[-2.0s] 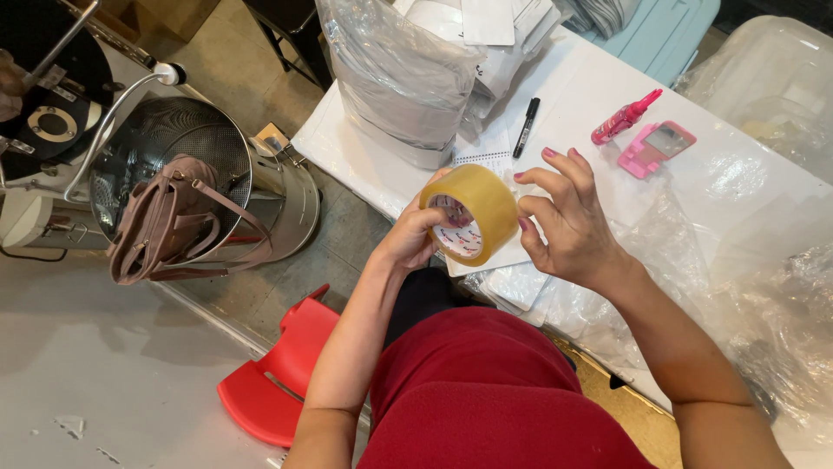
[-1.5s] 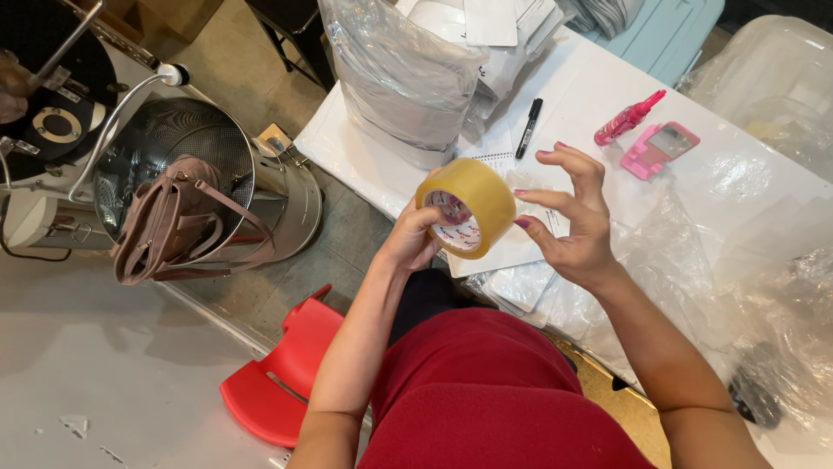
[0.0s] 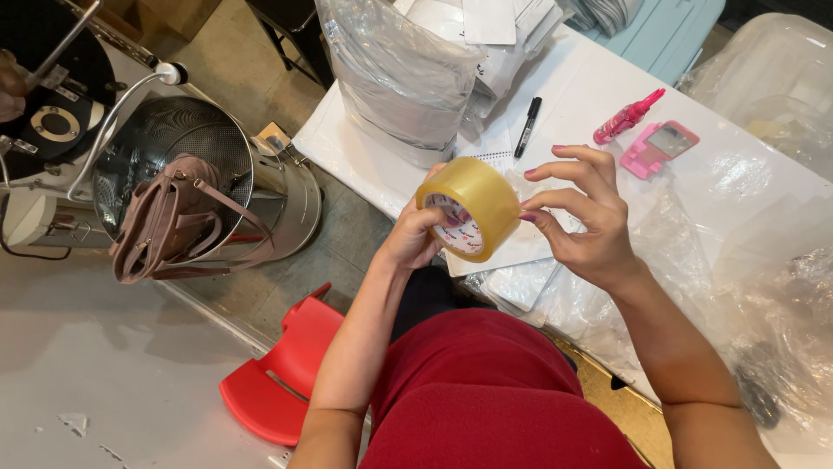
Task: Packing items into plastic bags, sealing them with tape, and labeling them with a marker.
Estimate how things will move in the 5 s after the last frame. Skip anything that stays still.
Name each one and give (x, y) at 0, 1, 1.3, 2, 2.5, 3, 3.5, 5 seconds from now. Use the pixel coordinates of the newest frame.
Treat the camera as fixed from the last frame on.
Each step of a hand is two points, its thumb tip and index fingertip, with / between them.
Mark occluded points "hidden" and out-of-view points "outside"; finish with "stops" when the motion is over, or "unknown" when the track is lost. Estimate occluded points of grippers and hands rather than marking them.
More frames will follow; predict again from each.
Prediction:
roll of clear packing tape: (469, 208) (471, 211) (472, 214) (475, 214) (473, 208) (478, 204) (497, 203) (473, 260)
left hand: (452, 223)/(456, 174) (456, 224)/(456, 174) (457, 224)/(458, 176) (457, 225)/(461, 175) (465, 220)/(471, 185) (477, 227)/(479, 191) (492, 218)/(513, 209) (480, 244)/(479, 213)
right hand: (517, 210)/(523, 207) (528, 213)/(529, 213) (527, 213)/(530, 216) (528, 213)/(533, 214) (525, 213)/(526, 222) (514, 195)/(548, 148) (534, 191)/(532, 198) (492, 196)/(520, 154)

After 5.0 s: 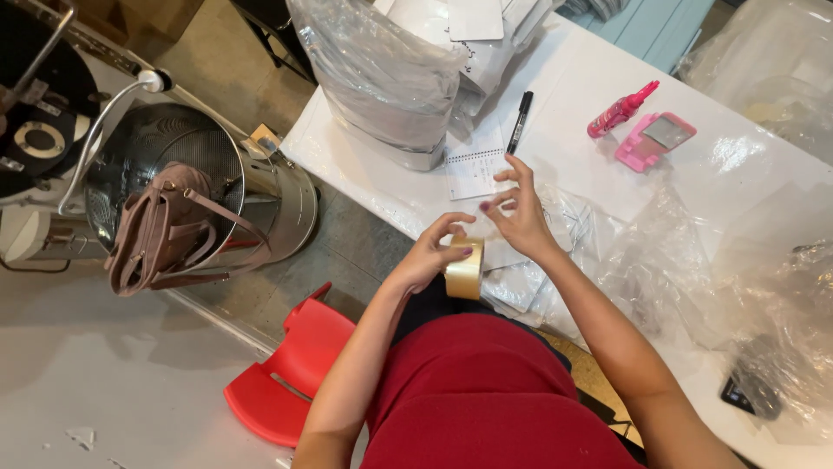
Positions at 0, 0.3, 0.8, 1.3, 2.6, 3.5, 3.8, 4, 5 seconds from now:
roll of clear packing tape: (465, 267) (452, 260) (457, 258) (477, 256) (499, 230) (497, 253) (501, 259) (494, 258) (497, 222)
red-handled scissors: hidden hidden hidden (629, 298) (622, 334) (596, 269) (571, 256) (570, 250) (557, 221)
left hand: (471, 252)/(469, 219) (459, 245)/(457, 213) (464, 241)/(462, 211) (487, 239)/(486, 211) (507, 216)/(512, 181) (515, 239)/(539, 212) (518, 243)/(544, 215) (512, 244)/(542, 206) (507, 222)/(546, 195)
right hand: (481, 203)/(509, 158) (501, 230)/(502, 217) (581, 253)/(607, 228) (628, 333)/(640, 312) (617, 336)/(636, 339) (603, 317)/(630, 301) (585, 299)/(606, 284) (590, 290)/(613, 280) (550, 195)/(543, 166)

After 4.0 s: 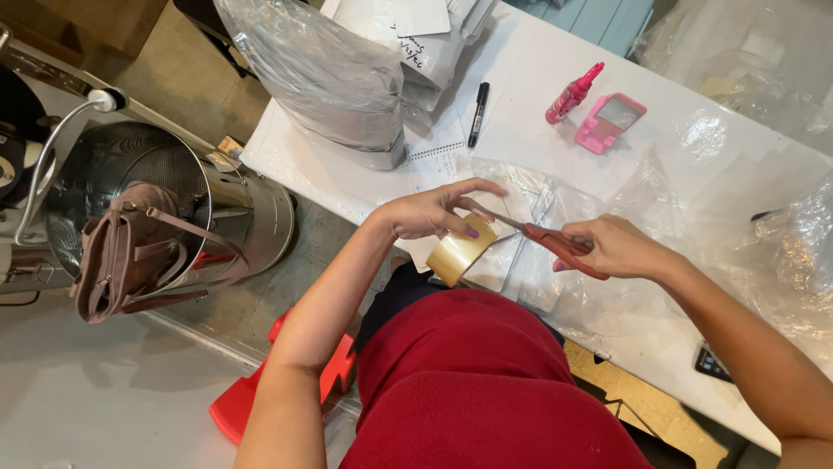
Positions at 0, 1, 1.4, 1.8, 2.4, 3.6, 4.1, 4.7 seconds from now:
roll of clear packing tape: (461, 250) (462, 214) (452, 212) stops
red-handled scissors: (539, 236) (520, 206) (490, 183) stops
clear plastic bag of white packets: (329, 81) (329, 81) (329, 81) (325, 72) (323, 76) (326, 90) (312, 93) (315, 89)
left hand: (472, 235)/(500, 194) (466, 213)/(503, 183) (350, 159)/(334, 94) (237, 31)/outside (224, 26)/(224, 32) (333, 88)/(324, 52) (330, 108)/(331, 71) (334, 106)/(335, 66)
right hand: (553, 274)/(575, 262) (506, 183)/(495, 154) (470, 125)/(521, 25) (358, 97)/outside (371, 116)/(368, 100) (401, 95)/(441, 60) (348, 27)/(346, 11) (313, 63)/(319, 46)

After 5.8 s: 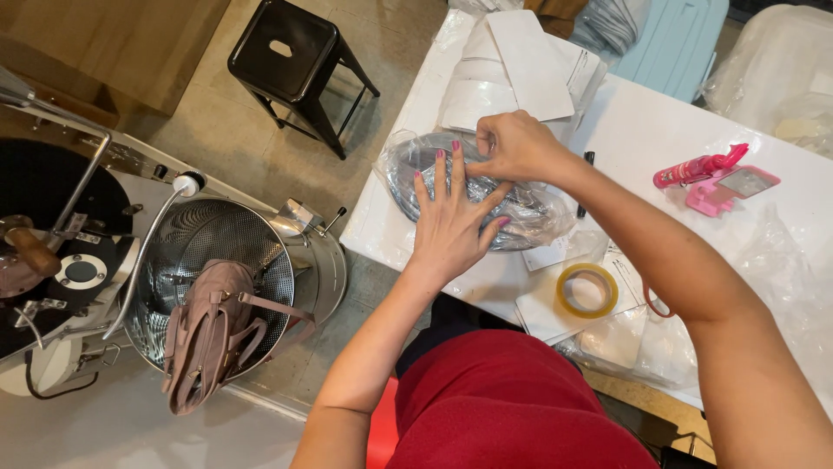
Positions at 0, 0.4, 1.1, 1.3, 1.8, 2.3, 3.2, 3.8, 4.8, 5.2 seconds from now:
clear plastic bag of white packets: (474, 190) (472, 195) (469, 195) (467, 195) (467, 191) (448, 190) (448, 190) (448, 190) (465, 208) (449, 229)
left hand: (508, 218)/(510, 184) (506, 219)/(512, 182) (506, 219)/(515, 182) (505, 220)/(515, 182) (506, 218)/(514, 177) (602, 289)/(623, 279) (560, 217)/(574, 215) (556, 221)/(558, 228) (381, 144)/(376, 114) (388, 157)/(396, 155)
right hand: (464, 175)/(488, 156) (477, 167)/(480, 162) (472, 151)/(478, 118) (462, 162)/(473, 120) (559, 170)/(559, 147) (621, 248)/(623, 219) (616, 266)/(622, 253) (592, 245)/(657, 212) (404, 246)/(433, 157) (427, 268)/(429, 183)

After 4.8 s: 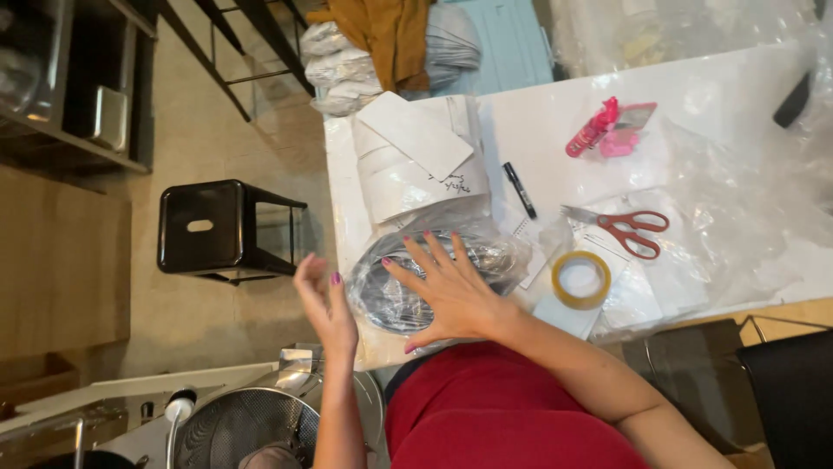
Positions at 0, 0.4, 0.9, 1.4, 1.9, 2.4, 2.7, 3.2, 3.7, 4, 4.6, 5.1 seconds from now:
clear plastic bag of white packets: (436, 280) (434, 297) (437, 334) (435, 342) (410, 325) (413, 317) stops
black marker: (519, 190) (519, 190) (519, 190) (519, 190) (519, 190) (516, 188) (522, 177) (537, 317) (589, 349) (547, 350) (475, 337) (485, 329)
left hand: (333, 277)/(314, 256) (345, 273)/(351, 263) (364, 312)/(373, 312) (371, 323)/(382, 326) (343, 337)/(338, 314) (366, 315)/(353, 307) (355, 321)/(334, 320) (544, 344)/(521, 315) (582, 359)/(575, 335) (544, 361)/(534, 328) (477, 354)/(471, 330) (475, 359)/(470, 350)
right hand: (407, 352)/(384, 263) (438, 350)/(394, 284) (481, 291)/(485, 256) (461, 299)/(485, 283) (443, 297)/(459, 249) (511, 200)/(517, 194) (529, 189)/(537, 186) (535, 311)/(522, 305) (553, 352)/(546, 378) (511, 347)/(524, 372) (460, 312)/(439, 319) (471, 303)/(488, 343)

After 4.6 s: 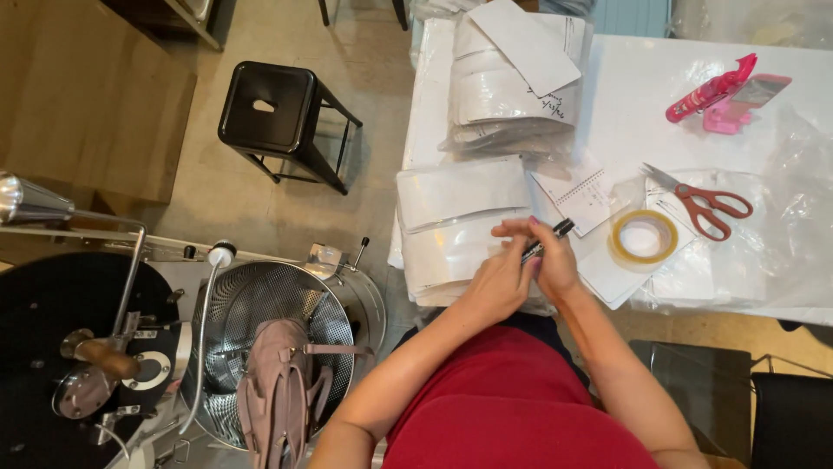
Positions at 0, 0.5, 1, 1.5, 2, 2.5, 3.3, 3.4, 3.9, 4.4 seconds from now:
black marker: (545, 240) (552, 237) (537, 178) (557, 170) (495, 229) (488, 233) (491, 234) (489, 234) (501, 235) (498, 235)
left hand: (539, 259)/(535, 240) (533, 266)/(524, 263) (465, 248)/(445, 227) (457, 257)/(434, 227) (463, 263)/(441, 224) stops
right hand: (531, 219)/(505, 223) (543, 216)/(546, 259) (540, 183)/(521, 160) (555, 174)/(557, 150) (470, 207)/(483, 225) (469, 215)/(477, 229) (481, 212)/(486, 228) (478, 213)/(486, 229) (488, 212)/(493, 229) (488, 214)/(492, 230)

